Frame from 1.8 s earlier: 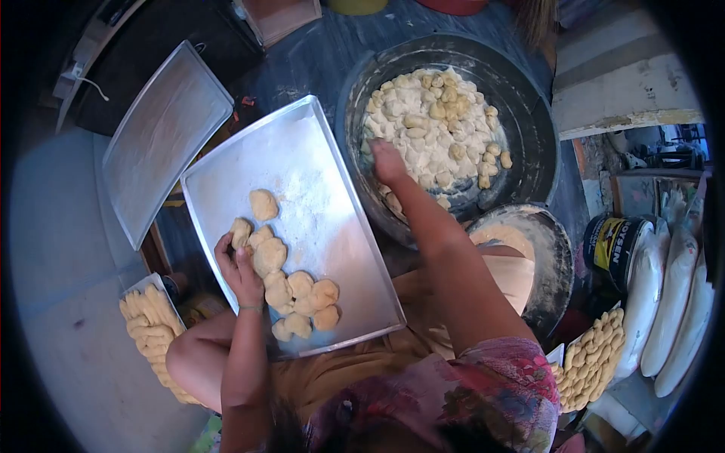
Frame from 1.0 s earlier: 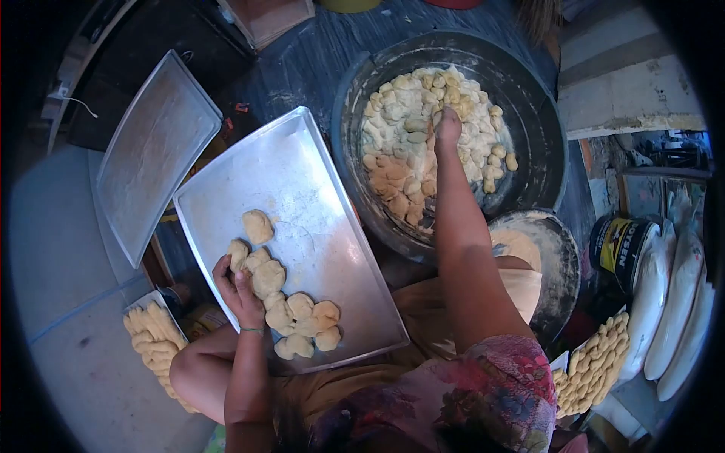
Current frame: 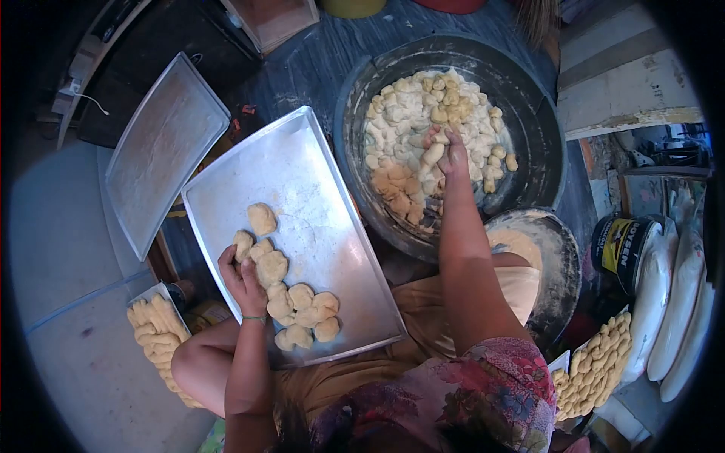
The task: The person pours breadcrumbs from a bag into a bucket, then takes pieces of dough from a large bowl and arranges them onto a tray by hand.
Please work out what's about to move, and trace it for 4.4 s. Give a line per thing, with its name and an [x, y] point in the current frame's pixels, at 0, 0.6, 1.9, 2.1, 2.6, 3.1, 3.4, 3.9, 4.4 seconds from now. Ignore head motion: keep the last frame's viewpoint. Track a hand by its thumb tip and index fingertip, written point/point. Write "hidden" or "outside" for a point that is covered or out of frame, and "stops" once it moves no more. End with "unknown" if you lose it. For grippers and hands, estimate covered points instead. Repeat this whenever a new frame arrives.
rectangular metal baking tray: [292, 238] [293, 238] [289, 247] [289, 253] stops
dough piece: [242, 245] [243, 243] [242, 243] [242, 244] [215, 225] [203, 199] stops
dough piece: [262, 219] [262, 219] [262, 219] [262, 219] [256, 220] [213, 198] [218, 194] stops
dough piece: hidden hidden hidden hidden hidden hidden hidden [255, 202] [244, 174]
dough piece: hidden hidden hidden hidden hidden hidden [256, 235] [286, 177] [270, 157]
left hand: [245, 259]/[234, 248] [246, 259]/[235, 247] [247, 259]/[233, 245] [249, 258]/[232, 240] [206, 223]/[209, 221] [209, 203]/[198, 189] [215, 203]/[199, 188] [259, 211]/[247, 186] [255, 191]/[241, 169]
right hand: [457, 126]/[441, 127] [417, 151]/[418, 137] [451, 154]/[444, 153] [391, 163]/[381, 156] [257, 243]/[243, 213] [231, 233]/[221, 210] [252, 230]/[243, 208] [283, 184]/[282, 166] [282, 175]/[270, 154]

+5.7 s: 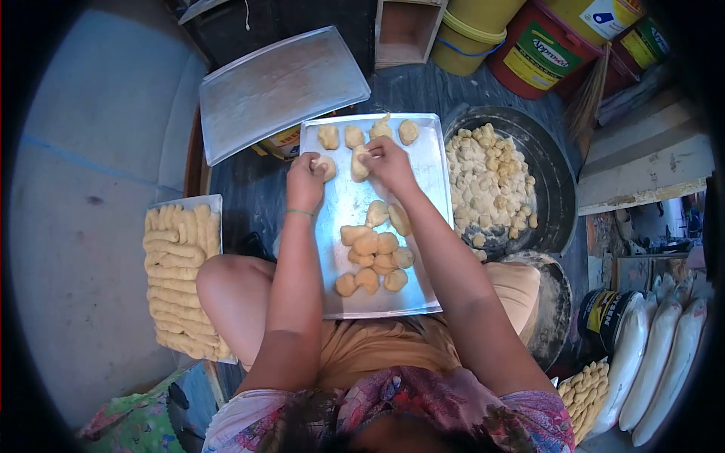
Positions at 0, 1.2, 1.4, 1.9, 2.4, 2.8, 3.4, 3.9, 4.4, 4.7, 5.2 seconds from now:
dough piece: [381, 130] [381, 130] [381, 130] [381, 130] [381, 130] [379, 133] [370, 141] [354, 211] [332, 235] [318, 229] [333, 237]
dough piece: hidden [402, 217] [402, 212] [412, 163] stops
left hand: [329, 172]/[323, 160] [387, 180]/[390, 169] [387, 182]/[389, 175] [366, 177]/[368, 159] [359, 181]/[358, 165] [338, 168]/[330, 152] [348, 154]/[348, 137] [343, 214]/[364, 192] [320, 246]/[320, 211] [306, 237]/[311, 211] [317, 243]/[325, 216]
right hand: [363, 162]/[370, 148] [399, 202]/[400, 185] [404, 216]/[405, 197] [415, 169]/[415, 150] [410, 166]/[417, 144] [385, 142]/[387, 122] [381, 139]/[373, 129] [365, 237]/[370, 210] [342, 254]/[345, 224] [326, 255]/[321, 232] [329, 253]/[329, 225]

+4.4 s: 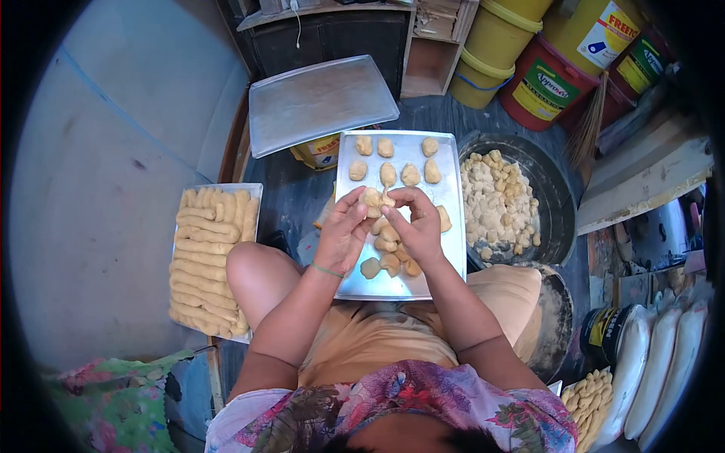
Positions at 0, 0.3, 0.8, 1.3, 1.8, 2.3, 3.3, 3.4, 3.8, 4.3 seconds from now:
dough piece: [375, 202] [363, 198] [374, 206] [379, 212] [381, 212] [389, 194] [407, 148] stops
left hand: [366, 207]/[366, 185] [354, 202]/[357, 186] [365, 202]/[370, 188] [377, 207]/[379, 198] [377, 205]/[377, 200] [378, 173]/[380, 174] [387, 224]/[389, 210] [390, 228]/[393, 216] [382, 227]/[382, 221] [353, 199]/[350, 195]
right hand: [383, 212]/[388, 189] [370, 214]/[370, 192] [373, 212]/[375, 191] [381, 220]/[379, 191] [378, 211]/[379, 187] [385, 194]/[384, 174] [428, 152]/[430, 137] [427, 154]/[429, 139] [425, 152]/[430, 137] [412, 183]/[415, 172]

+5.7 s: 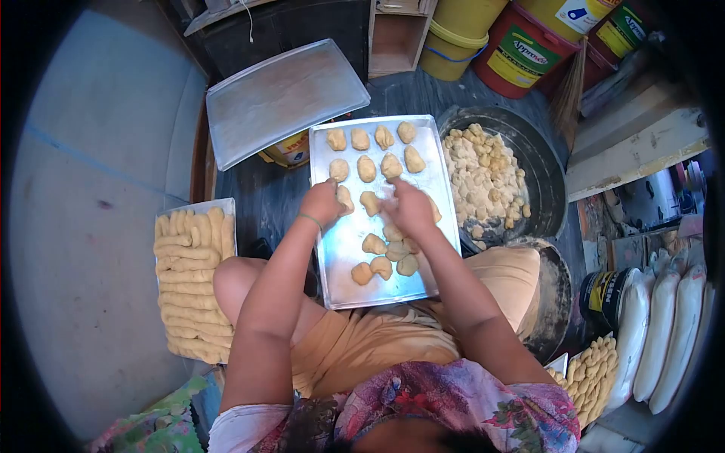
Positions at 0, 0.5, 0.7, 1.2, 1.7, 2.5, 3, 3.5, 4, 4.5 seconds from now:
dough piece: [434, 211] [429, 208] [427, 207] [422, 204] [429, 193] [423, 194] stops
dough piece: [374, 243] [374, 243] [374, 243] hidden hidden hidden [352, 250] stops
dough piece: [393, 231] [393, 231] [393, 231] hidden hidden hidden [398, 237] [378, 241] [383, 240] hidden
dough piece: hidden [396, 251] [396, 251] [396, 251] [396, 251] [396, 251] [396, 251] [396, 253] [403, 236] [408, 236]
dough piece: [413, 245] [413, 245] [413, 245] [413, 245] [413, 245] [413, 245] hidden hidden hidden [442, 241]
left hand: [343, 205]/[336, 187] [366, 209]/[369, 206] [366, 209]/[369, 204] [390, 224]/[400, 211] [390, 233]/[403, 214] [382, 250]/[388, 239] [345, 243]/[337, 239] [369, 244]/[368, 234] [386, 248]/[382, 237] [408, 262]/[412, 237]
right hand: [383, 202]/[393, 183] [395, 203]/[406, 189] [392, 222]/[398, 207] [425, 206]/[428, 196] [429, 199]/[435, 180] [417, 233]/[416, 214] [402, 232]/[402, 225] [398, 262]/[394, 244] [402, 241]/[413, 232] [434, 250]/[444, 235]

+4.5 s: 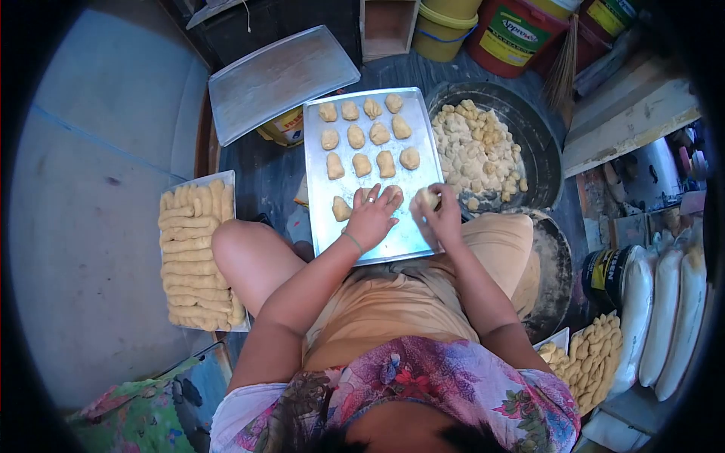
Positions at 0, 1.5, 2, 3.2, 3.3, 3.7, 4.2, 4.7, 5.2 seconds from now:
left hand: [395, 220]/[398, 195] [346, 225]/[343, 211] [353, 242]/[348, 230] [344, 209]/[343, 192] [346, 210]/[344, 196] [351, 239]/[354, 233] [391, 229]/[394, 221] [396, 212]/[398, 205] [394, 214]/[397, 207]
right hand: [419, 205]/[428, 191] [373, 239]/[364, 223] [372, 243]/[368, 230] [376, 210]/[367, 193] [376, 222]/[367, 206] [380, 249]/[367, 234] [456, 155]/[457, 148] [447, 189]/[456, 184] [443, 187]/[453, 184]

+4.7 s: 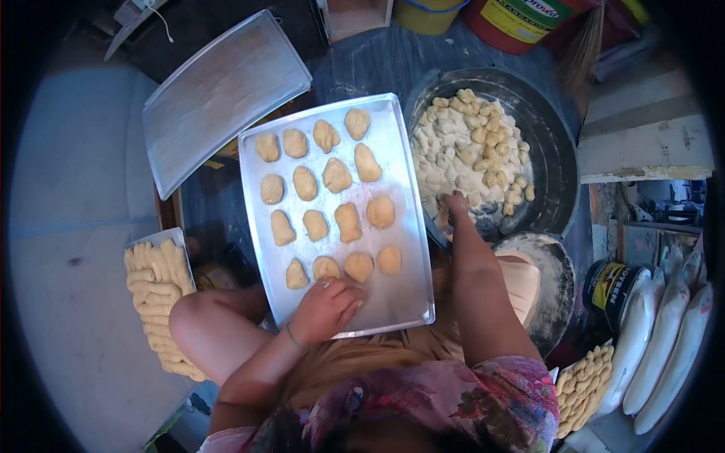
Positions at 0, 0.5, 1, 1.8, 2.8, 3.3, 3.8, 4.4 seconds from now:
dough piece: hidden hidden hidden [463, 194] [370, 315] [369, 316] stops
dough piece: hidden hidden hidden [480, 183] [391, 309] stops
left hand: [358, 304]/[361, 294] [357, 306]/[360, 296] [359, 309]/[361, 302] [343, 305]/[343, 298] [362, 323]/[368, 312] [369, 322]/[364, 314] [367, 320]/[362, 307] [360, 324]/[364, 309]
right hand: [439, 198]/[450, 190] [433, 202]/[445, 196] [466, 166]/[477, 163] [474, 195]/[478, 174] [394, 316]/[390, 301] [395, 316]/[392, 300] [403, 304]/[405, 290] [399, 311]/[399, 296]

